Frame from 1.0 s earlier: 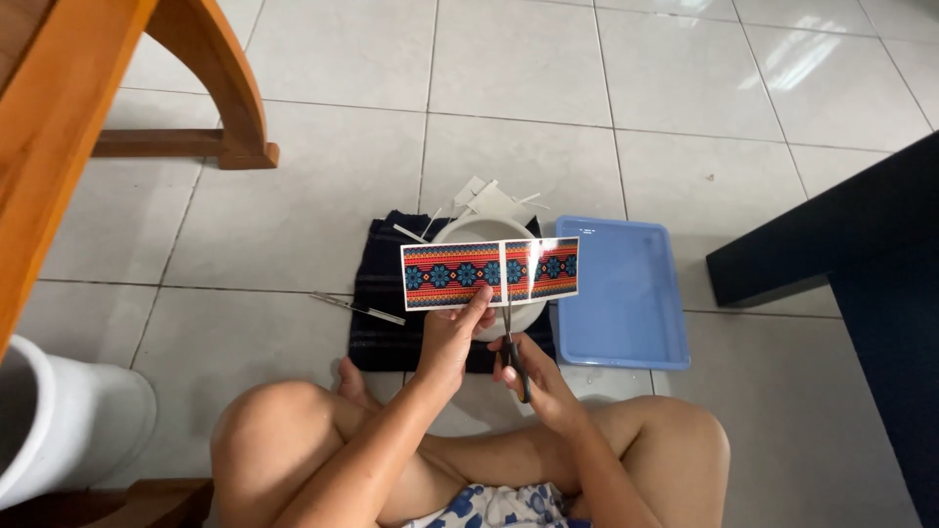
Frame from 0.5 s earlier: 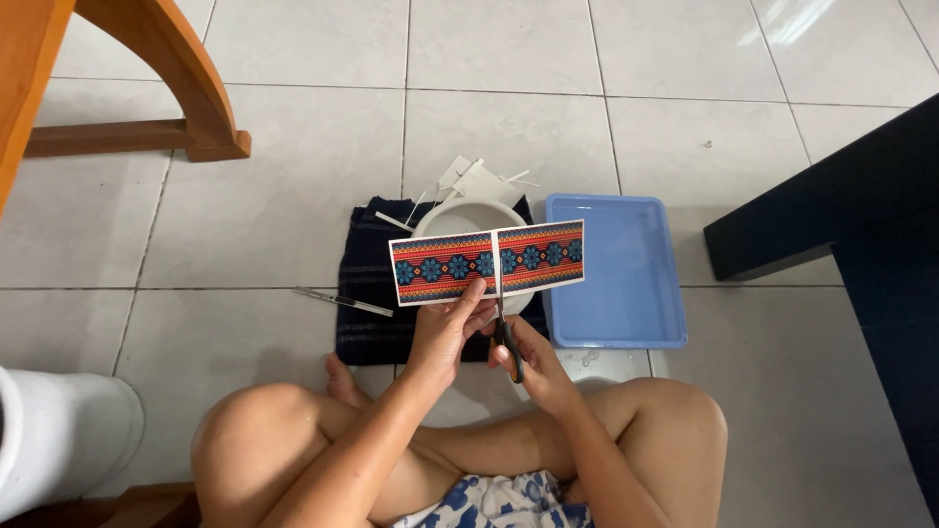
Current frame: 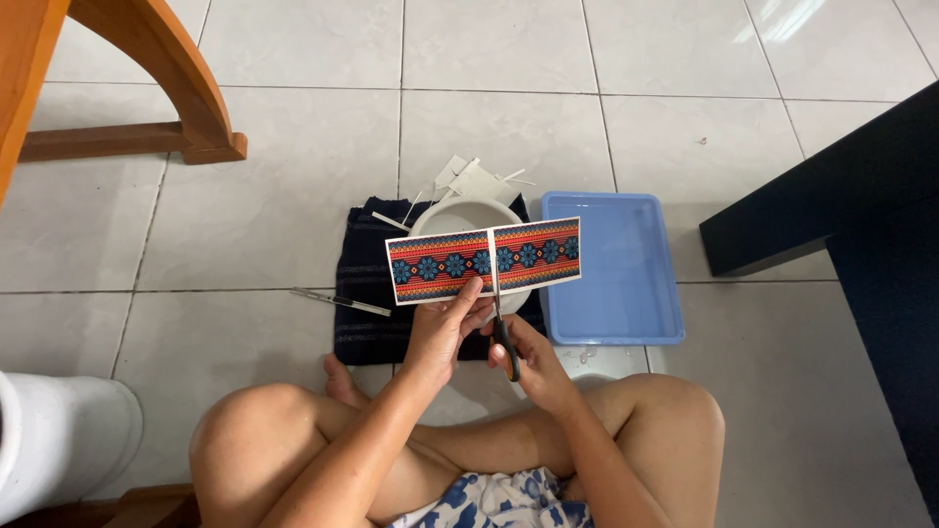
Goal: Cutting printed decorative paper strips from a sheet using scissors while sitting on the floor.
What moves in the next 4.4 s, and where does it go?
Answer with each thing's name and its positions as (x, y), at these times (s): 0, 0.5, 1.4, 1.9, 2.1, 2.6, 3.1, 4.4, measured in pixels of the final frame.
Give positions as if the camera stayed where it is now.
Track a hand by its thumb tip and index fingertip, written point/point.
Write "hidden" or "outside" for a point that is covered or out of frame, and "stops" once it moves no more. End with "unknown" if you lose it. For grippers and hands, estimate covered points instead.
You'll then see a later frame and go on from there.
red and blue patterned paper sheet: (483, 261) (486, 261) (484, 258) (494, 265) (495, 266) (507, 276) (502, 277) (467, 328)
black-handled scissors: (500, 326) (503, 329) (502, 326) (510, 319) (511, 319) (518, 315) (518, 315) (495, 361)
left hand: (485, 273)/(479, 277) (480, 285)/(481, 279) (487, 274)/(481, 274) (497, 283)/(490, 280) (496, 286)/(489, 281) (503, 291)/(495, 276) (504, 294)/(500, 286) (448, 333)/(474, 315)
right hand: (489, 346)/(481, 333) (497, 348)/(487, 339) (489, 345)/(486, 339) (498, 340)/(492, 336) (498, 340)/(494, 335) (505, 334)/(500, 331) (505, 331)/(499, 331) (501, 392)/(492, 384)

